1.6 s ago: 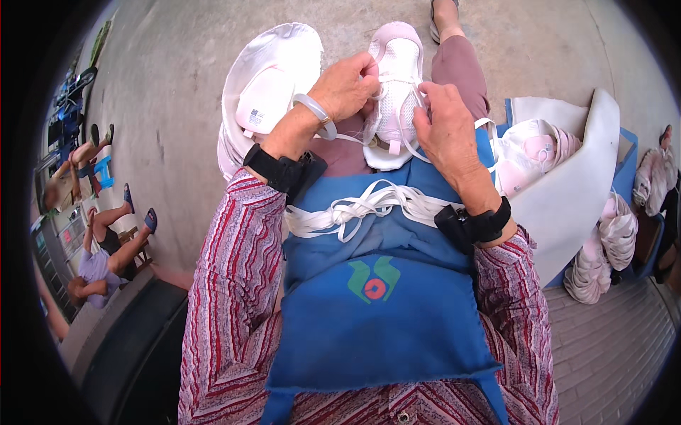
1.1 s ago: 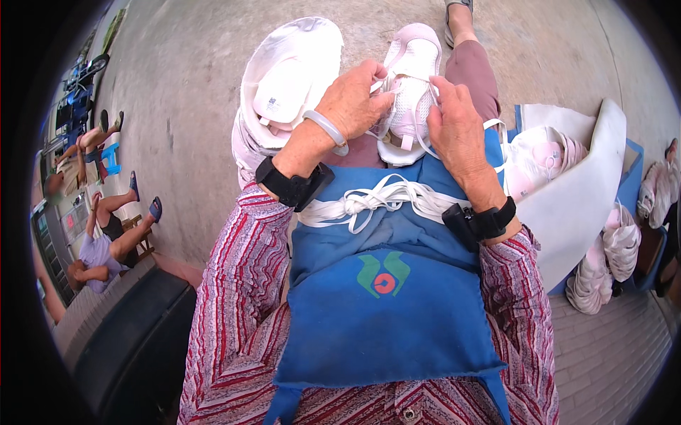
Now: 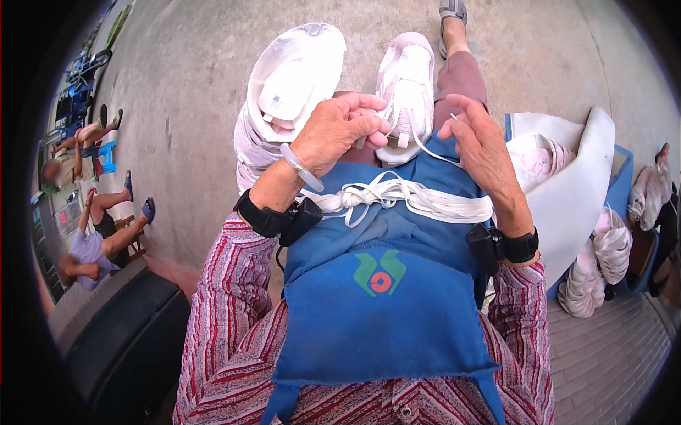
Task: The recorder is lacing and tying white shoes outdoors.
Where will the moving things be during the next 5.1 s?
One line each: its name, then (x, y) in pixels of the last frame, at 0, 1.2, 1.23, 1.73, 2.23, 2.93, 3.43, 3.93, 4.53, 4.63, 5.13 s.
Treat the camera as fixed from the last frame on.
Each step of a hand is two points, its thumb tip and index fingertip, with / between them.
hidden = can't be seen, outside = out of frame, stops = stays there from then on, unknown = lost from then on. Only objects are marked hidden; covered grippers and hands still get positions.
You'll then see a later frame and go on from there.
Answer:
flat white shoelace: (404, 108) (447, 139) (451, 142) (502, 159) (471, 201) (395, 106) (415, 103) (425, 105) (428, 120) (416, 124) (403, 84)
left hand: (383, 117)/(384, 110) (407, 129)/(405, 138) (403, 129)/(402, 141) (432, 82)/(458, 122) (408, 109)/(414, 120) (404, 123)/(397, 123) (424, 139)/(413, 142) (440, 158)/(424, 162) (439, 161)/(440, 180) (420, 158)/(423, 173) (259, 102)/(269, 118)
right hand: (459, 121)/(452, 107) (649, 184)/(631, 222) (674, 230)/(652, 264) unknown

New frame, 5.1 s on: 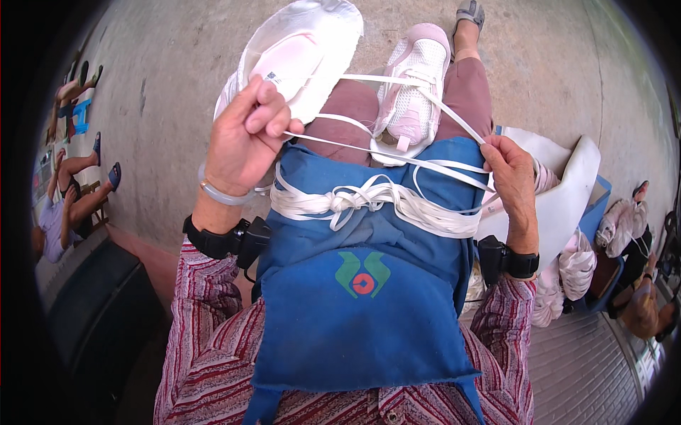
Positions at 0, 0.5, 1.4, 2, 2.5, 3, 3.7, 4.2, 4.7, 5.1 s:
left hand: (253, 78)/(263, 100) (161, 103)/(168, 104) (341, 63)/(345, 56) (377, 91)/(366, 96) (384, 92)/(376, 94) (394, 79)/(389, 83) (397, 75)/(387, 77) (397, 83)/(388, 79) (390, 105)/(387, 86) (389, 102)/(394, 82)
right hand: (484, 147)/(480, 147) (503, 154)/(500, 159) (463, 132)/(454, 121) (453, 111)/(450, 108) (450, 104)/(449, 102) (448, 104)/(445, 100) (446, 99)/(446, 105) (446, 105)/(453, 95) (425, 127)/(447, 114) (436, 121)/(450, 113)

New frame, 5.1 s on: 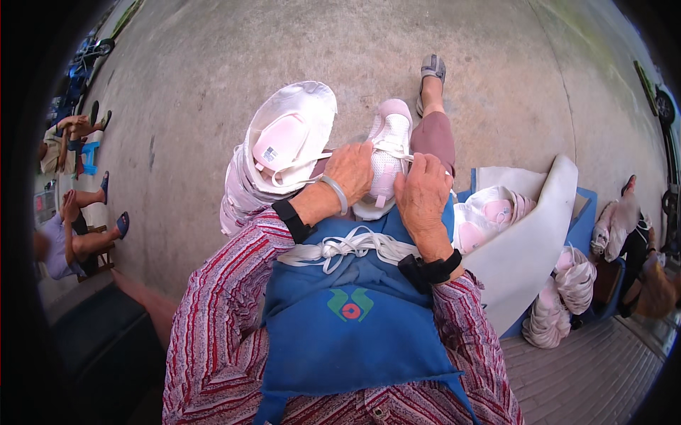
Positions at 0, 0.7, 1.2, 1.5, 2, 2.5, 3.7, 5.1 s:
white and pink sneaker upper: (386, 157) (386, 150) (389, 150) (386, 140) (383, 150) (381, 142) (381, 140) (381, 157)
flat white shoelace: (390, 152) (390, 152) (388, 149) (385, 143) (386, 150) (382, 145) (408, 142) (387, 158)
left hand: (366, 166)/(368, 148) (382, 163)/(379, 157) (387, 166)/(384, 160) (391, 161)/(388, 155) (378, 160)/(377, 156) (377, 160)/(373, 152) (364, 156)/(361, 144) (377, 112)/(362, 96)
right hand: (404, 176)/(415, 167) (398, 174)/(404, 167) (393, 174)/(398, 166) (391, 168)/(396, 161) (397, 164)/(403, 155) (382, 161)/(382, 155) (375, 153)/(380, 147) (416, 149)/(405, 166)

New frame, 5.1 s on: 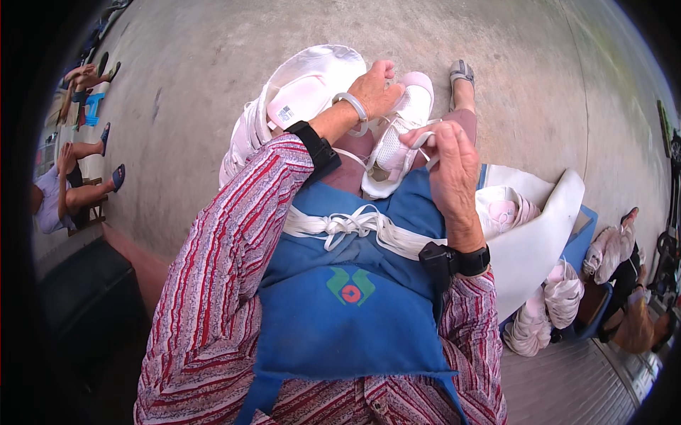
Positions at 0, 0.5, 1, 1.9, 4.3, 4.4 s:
flat white shoelace: (413, 130) (448, 163) (424, 140) (415, 129) (416, 124) (417, 123)
left hand: (402, 87)/(389, 69) (408, 96)/(397, 93) (399, 110)/(390, 98) (394, 118)/(393, 121) (403, 119)/(403, 111) (403, 119)/(403, 110)
right hand: (445, 126)/(430, 141) (591, 258)/(577, 275) (488, 183)/(487, 181) (398, 161)/(406, 159) (407, 155)/(409, 122) (407, 153)/(409, 121)

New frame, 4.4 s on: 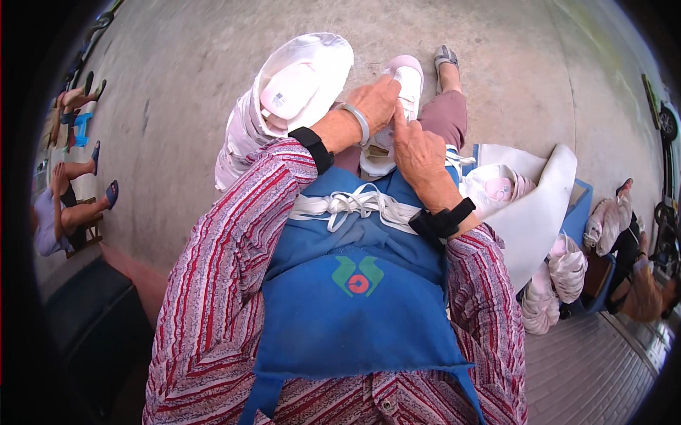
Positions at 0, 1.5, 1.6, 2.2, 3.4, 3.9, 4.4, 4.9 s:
flat white shoelace: (408, 105) (390, 122) (393, 126) (369, 126) (374, 121) stops
left hand: (393, 102)/(392, 94) (391, 122)/(382, 137) (387, 120)/(379, 139) (377, 100)/(382, 114) (356, 132)/(358, 140) (365, 132)/(368, 138) (357, 129)/(358, 137) (359, 131)/(361, 140)
right hand: (401, 135)/(399, 103) (410, 153)/(417, 150) (405, 154)/(412, 151) (337, 177)/(345, 176) (394, 137)/(401, 130) (400, 134)/(409, 127) stops

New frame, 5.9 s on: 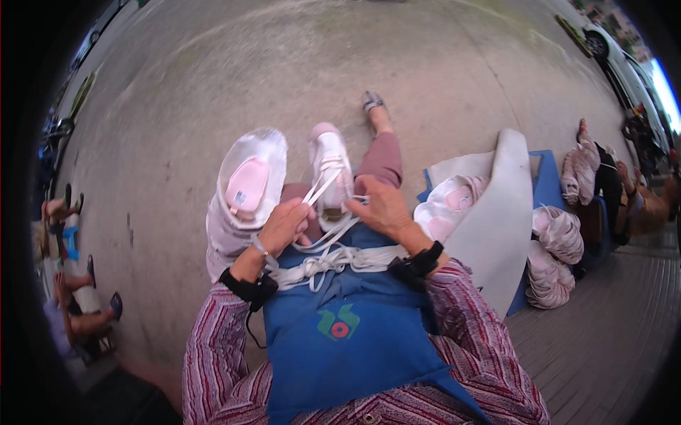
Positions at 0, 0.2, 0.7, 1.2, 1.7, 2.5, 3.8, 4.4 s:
flat white shoelace: (321, 186) (318, 191) (342, 207) (345, 214) (349, 189) (342, 188) (334, 174) (329, 175)
left hand: (309, 203)/(313, 216) (308, 201)/(317, 215) (347, 218)/(357, 228) (360, 249)/(364, 269) (377, 261)/(376, 277) (335, 205)/(340, 213) (123, 261)/(125, 251) (263, 173)/(269, 162)
right hand: (354, 202)/(363, 183) (401, 218)/(403, 198) (523, 190)/(511, 182) (358, 208)/(350, 207) (358, 195)/(347, 204) (356, 208)/(345, 207) (430, 172)/(427, 174) (368, 173)/(365, 164)

